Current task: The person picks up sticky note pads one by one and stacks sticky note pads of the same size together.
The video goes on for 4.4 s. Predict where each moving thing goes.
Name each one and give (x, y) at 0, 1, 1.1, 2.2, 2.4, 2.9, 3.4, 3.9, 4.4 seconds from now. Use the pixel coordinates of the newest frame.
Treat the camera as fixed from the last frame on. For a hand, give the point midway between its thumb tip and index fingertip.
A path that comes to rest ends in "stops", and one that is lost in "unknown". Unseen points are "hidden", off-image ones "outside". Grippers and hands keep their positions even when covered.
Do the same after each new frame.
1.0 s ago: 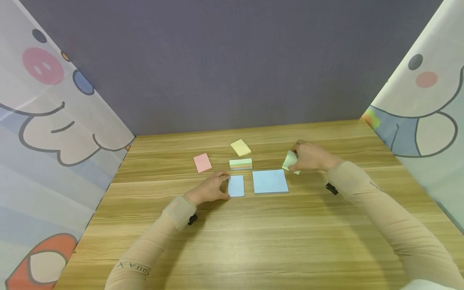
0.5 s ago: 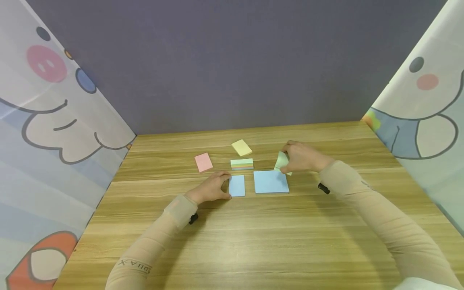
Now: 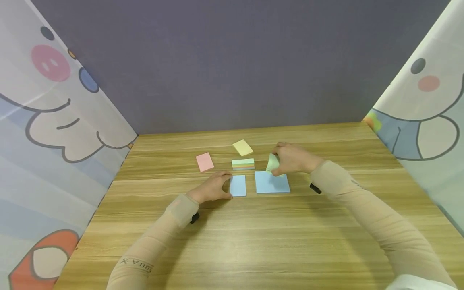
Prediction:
small green sticky note pad: (275, 164) (253, 173) (251, 174) (240, 182) stops
right hand: (274, 166) (251, 176) (250, 176) (236, 186) (236, 187) (236, 189) (235, 189) (238, 184) (242, 189)

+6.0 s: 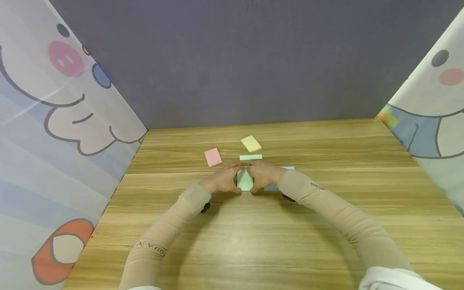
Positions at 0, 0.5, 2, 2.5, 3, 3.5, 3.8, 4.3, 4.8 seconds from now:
left hand: (243, 182) (243, 183) (243, 183) (235, 181) (215, 164) (209, 155) (209, 158) (213, 157) (217, 157)

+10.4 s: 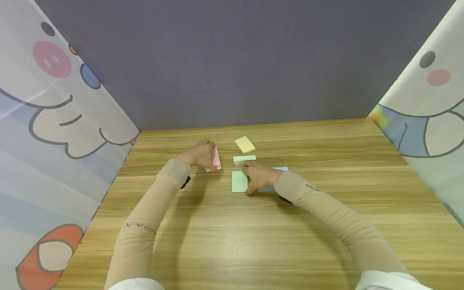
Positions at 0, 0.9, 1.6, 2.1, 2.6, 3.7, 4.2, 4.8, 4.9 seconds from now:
small pink sticky note pad: (212, 159) (225, 165) (231, 174) (234, 179) stops
left hand: (214, 158) (228, 168) (234, 176) (238, 183) (240, 181) (239, 184) stops

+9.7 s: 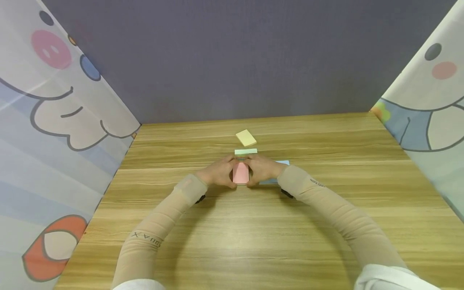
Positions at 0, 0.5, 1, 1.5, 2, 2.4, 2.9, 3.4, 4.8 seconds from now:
right hand: (242, 177) (242, 177) (242, 177) (243, 177) (243, 178) (246, 171) (254, 150) (253, 130) (245, 140)

